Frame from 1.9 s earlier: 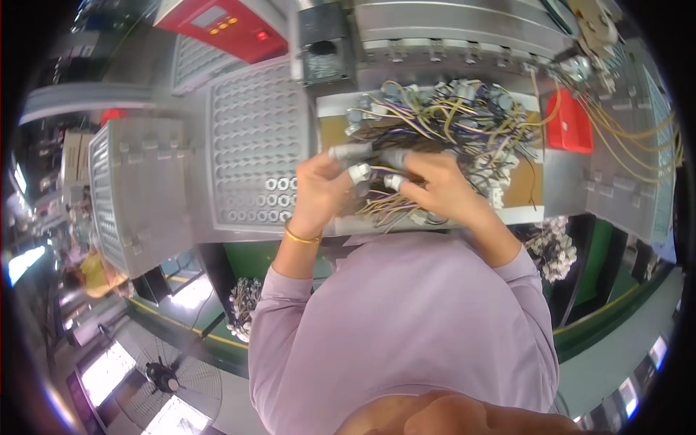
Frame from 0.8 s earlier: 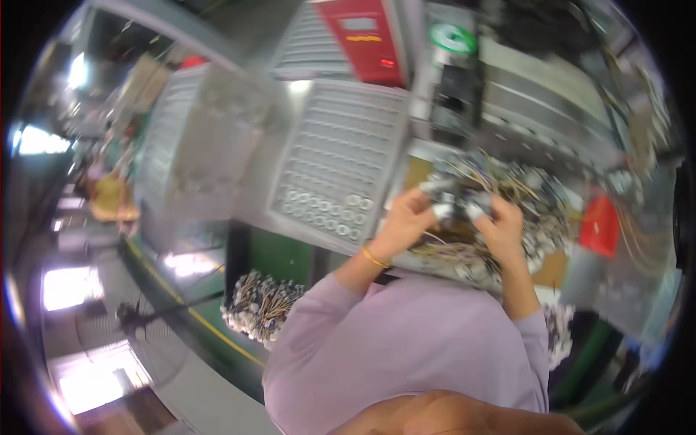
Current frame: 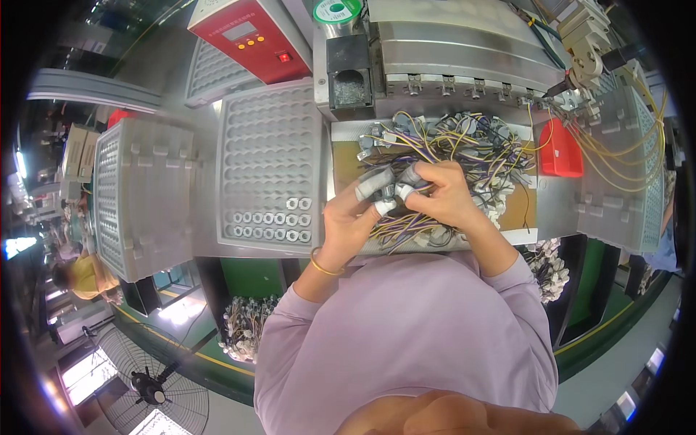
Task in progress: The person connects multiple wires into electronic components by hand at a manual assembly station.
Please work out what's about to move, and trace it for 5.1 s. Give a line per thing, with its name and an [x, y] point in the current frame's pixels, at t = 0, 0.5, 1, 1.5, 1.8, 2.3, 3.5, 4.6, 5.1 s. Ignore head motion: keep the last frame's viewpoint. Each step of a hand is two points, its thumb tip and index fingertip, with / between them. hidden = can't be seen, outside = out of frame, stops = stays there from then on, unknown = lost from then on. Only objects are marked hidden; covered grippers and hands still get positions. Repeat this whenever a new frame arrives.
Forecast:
small round metal motor: [388, 192] [370, 185] [398, 186] [417, 136] [409, 133] [401, 129] [415, 95] [414, 82] [414, 82]
multicolored wire harness with connector: [405, 194] [383, 194] [409, 193] [443, 150] [435, 146] [430, 144] [428, 120] [418, 111] [418, 111]
multicolored wire harness with connector: hidden hidden hidden hidden hidden [420, 211] [407, 212] [406, 170] [407, 168]
left hand: [389, 203]/[385, 172] [370, 182]/[375, 170] [399, 184]/[400, 153] [412, 180]/[418, 162] [406, 179]/[406, 155] [393, 211]/[402, 179] [383, 203]/[384, 185] [351, 186]/[348, 173] [292, 192]/[283, 179]
right hand: [409, 193]/[418, 187] [394, 189]/[393, 185] [403, 177]/[396, 173] [432, 136]/[428, 131] [428, 133]/[424, 128] [426, 135]/[421, 128] [425, 110]/[434, 121] [416, 182]/[413, 175] [410, 169]/[405, 162]

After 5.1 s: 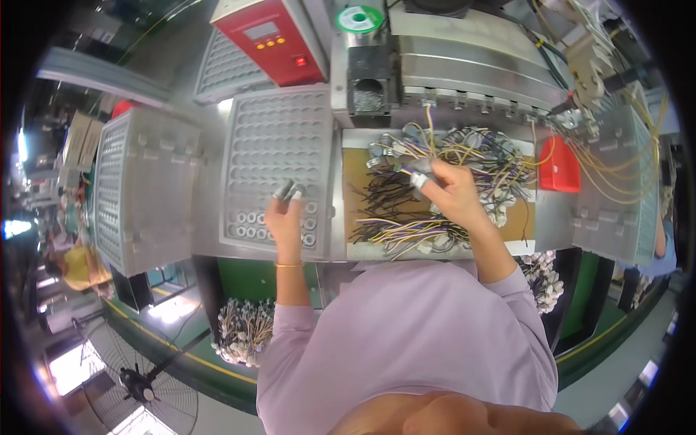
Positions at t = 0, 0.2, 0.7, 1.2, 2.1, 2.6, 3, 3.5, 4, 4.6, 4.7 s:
small round metal motor: [296, 203] [370, 183] [408, 188] [411, 178] [461, 113] [462, 114] [463, 103] stops
small round metal motor: [311, 208] [311, 208] [311, 208] [311, 208] [311, 208] [311, 208] [311, 208] [307, 208] [304, 208] [416, 187] [418, 188]
multicolored wire harness with connector: [419, 179] [418, 183] [429, 192] [423, 190] [467, 142] [467, 144] [464, 135] stops
multicolored wire harness with connector: hidden hidden hidden hidden [425, 222] [421, 216] [424, 211] [443, 196] [429, 187] [435, 193] [436, 194]
left hand: [301, 196]/[292, 183] [364, 189]/[360, 161] [410, 201]/[406, 169] [406, 179]/[413, 162] [407, 226]/[416, 214] [396, 218]/[402, 204] [393, 211]/[397, 196] [352, 190]/[349, 172] [311, 201]/[302, 191] [415, 199]/[414, 169] [417, 203]/[416, 170]
right hand: [420, 180]/[416, 173] [420, 182]/[416, 177] [426, 189]/[427, 186] [425, 184]/[422, 184] [470, 122]/[467, 124] [472, 127]/[469, 131] [473, 116]/[466, 117] [443, 197]/[439, 186] [428, 190]/[424, 181] [434, 190]/[434, 189] [433, 190]/[435, 190]

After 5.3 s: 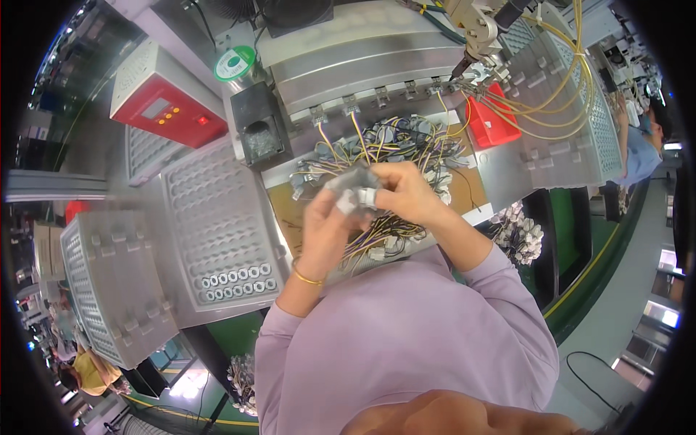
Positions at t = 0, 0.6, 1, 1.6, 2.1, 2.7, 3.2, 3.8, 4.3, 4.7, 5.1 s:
small round metal motor: [357, 194] [389, 108] [384, 109] [382, 97] stops
small round metal motor: [206, 283] [206, 283] [206, 283] [206, 283] [206, 283] [206, 283] [206, 283] [201, 283] [197, 283] [324, 208] [340, 207]
multicolored wire harness with connector: [370, 203] [405, 137] [387, 144] [391, 128] stops
multicolored wire harness with connector: hidden hidden hidden hidden [362, 239] [346, 212] [348, 211] [334, 214] [353, 197] [355, 205] [363, 207]
left hand: [352, 198]/[355, 173] [356, 210]/[358, 193] [359, 244]/[362, 230] [333, 220]/[332, 204] [341, 248]/[348, 233] [318, 222]/[320, 210] [318, 223]/[316, 208] [298, 233]/[286, 221] [203, 276]/[194, 275] [331, 219]/[319, 189] [343, 219]/[335, 187]
right hand: [367, 191]/[361, 185] [401, 113]/[399, 118] [390, 113]/[388, 123] [400, 153]/[414, 158] [390, 210]/[375, 200] [486, 127]/[484, 118] [488, 86]/[490, 71] [362, 208]/[352, 200] [360, 195]/[353, 188] [354, 202]/[354, 199] [365, 204]/[363, 202]

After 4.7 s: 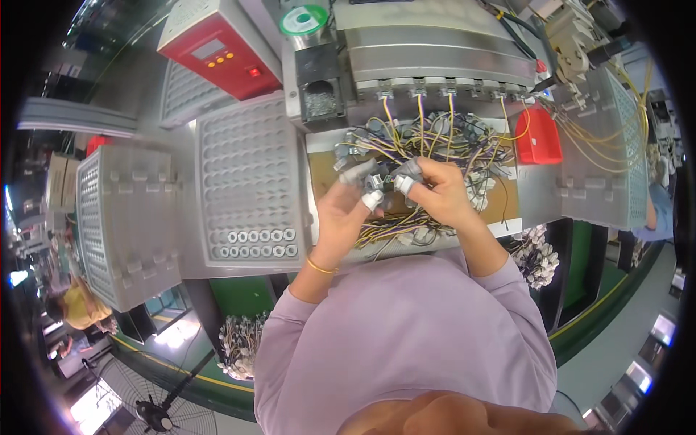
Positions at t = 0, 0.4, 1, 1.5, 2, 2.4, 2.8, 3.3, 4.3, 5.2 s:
small round metal motor: [374, 182] [393, 185] [407, 196] [400, 186] [489, 128] [472, 120] [479, 97] [481, 95] [477, 89] [477, 89]
multicolored wire harness with connector: [405, 186] [414, 190] [426, 201] [414, 200] [495, 156] [474, 153] [479, 136] [479, 135] [480, 116] [480, 116]
multicolored wire harness with connector: hidden hidden hidden hidden hidden [417, 224] [414, 216] [391, 230] [380, 228] [403, 202]
left hand: [375, 195]/[369, 163] [389, 198]/[387, 164] [400, 209]/[401, 177] [386, 188]/[394, 174] [414, 190]/[416, 167] [393, 233]/[407, 217] [389, 225]/[398, 208] [368, 240]/[378, 226] [360, 221]/[361, 203] [234, 227]/[229, 219]
right hand: [402, 183]/[402, 181] [413, 188]/[412, 185] [423, 196]/[427, 193] [411, 197]/[408, 193] [490, 135]/[487, 126] [478, 128]/[478, 129] [486, 107]/[483, 112] [488, 105]/[481, 101] [401, 220]/[394, 214] [406, 203]/[398, 194]

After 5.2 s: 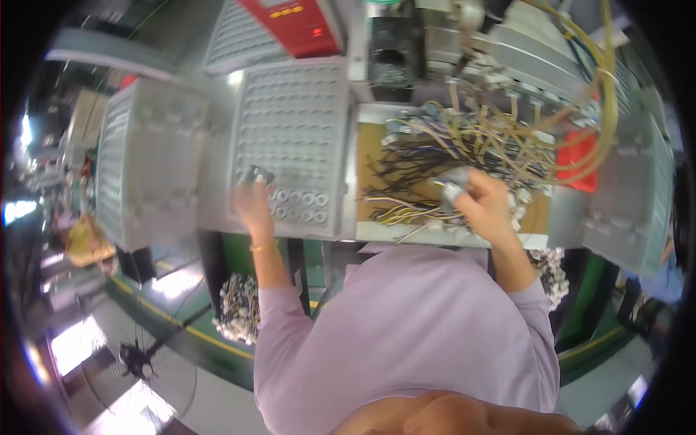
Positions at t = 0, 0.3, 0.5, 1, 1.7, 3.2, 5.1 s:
small round metal motor: [259, 176] [421, 173] [441, 175] [454, 188] [593, 161] hidden hidden
small round metal motor: [276, 190] [276, 190] [276, 190] [276, 190] [276, 190] hidden [445, 178]
multicolored wire harness with connector: [449, 189] [450, 185] [460, 186] [471, 196] [570, 189] hidden hidden
multicolored wire harness with connector: hidden hidden hidden hidden hidden [445, 191] [469, 187]
left hand: [267, 179]/[263, 171] [412, 185]/[411, 152] [435, 191]/[435, 157] [441, 190]/[449, 167] [468, 231]/[484, 217] [400, 194]/[408, 169] [443, 190]/[447, 156]
right hand: [452, 191]/[446, 180] [447, 184]/[447, 180] [456, 182]/[456, 179] [464, 195]/[463, 189] [589, 162]/[585, 158] [477, 206]/[479, 198] [466, 184]/[468, 182]

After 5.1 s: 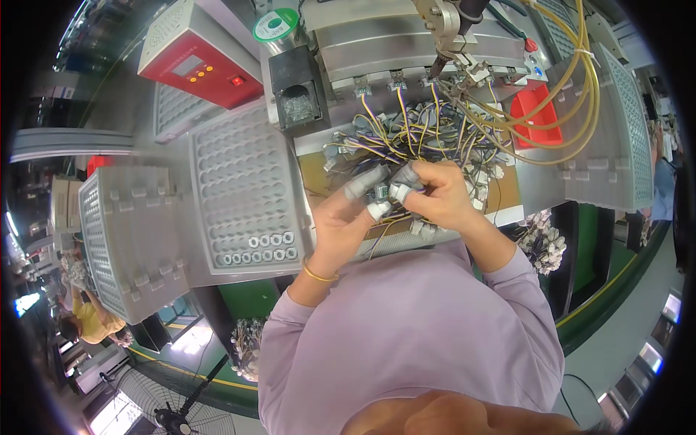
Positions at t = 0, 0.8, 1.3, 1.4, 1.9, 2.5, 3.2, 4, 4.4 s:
small round metal motor: [382, 192] [501, 133] hidden hidden hidden hidden hidden hidden hidden
small round metal motor: [254, 241] [254, 241] [254, 241] [254, 241] [254, 241] [247, 245] [243, 247] [337, 195] [344, 199]
multicolored wire harness with connector: [407, 194] [497, 162] hidden hidden hidden hidden hidden hidden hidden
multicolored wire harness with connector: hidden hidden hidden hidden [383, 201] [353, 204] [353, 180] [370, 192] [378, 196]
left hand: [381, 206]/[376, 170] [420, 191]/[429, 160] [397, 181]/[403, 160] [370, 184]/[374, 162] [365, 218]/[371, 201] [331, 213]/[328, 199] [252, 243]/[241, 244] [350, 207]/[340, 172] [355, 208]/[350, 178]
right hand: [402, 192]/[405, 189] [489, 135]/[485, 124] [520, 97]/[518, 108] [528, 97]/[526, 112] [524, 123]/[523, 119] [373, 204]/[375, 199] [356, 182]/[356, 177] [369, 189]/[368, 186] [377, 194]/[379, 190]

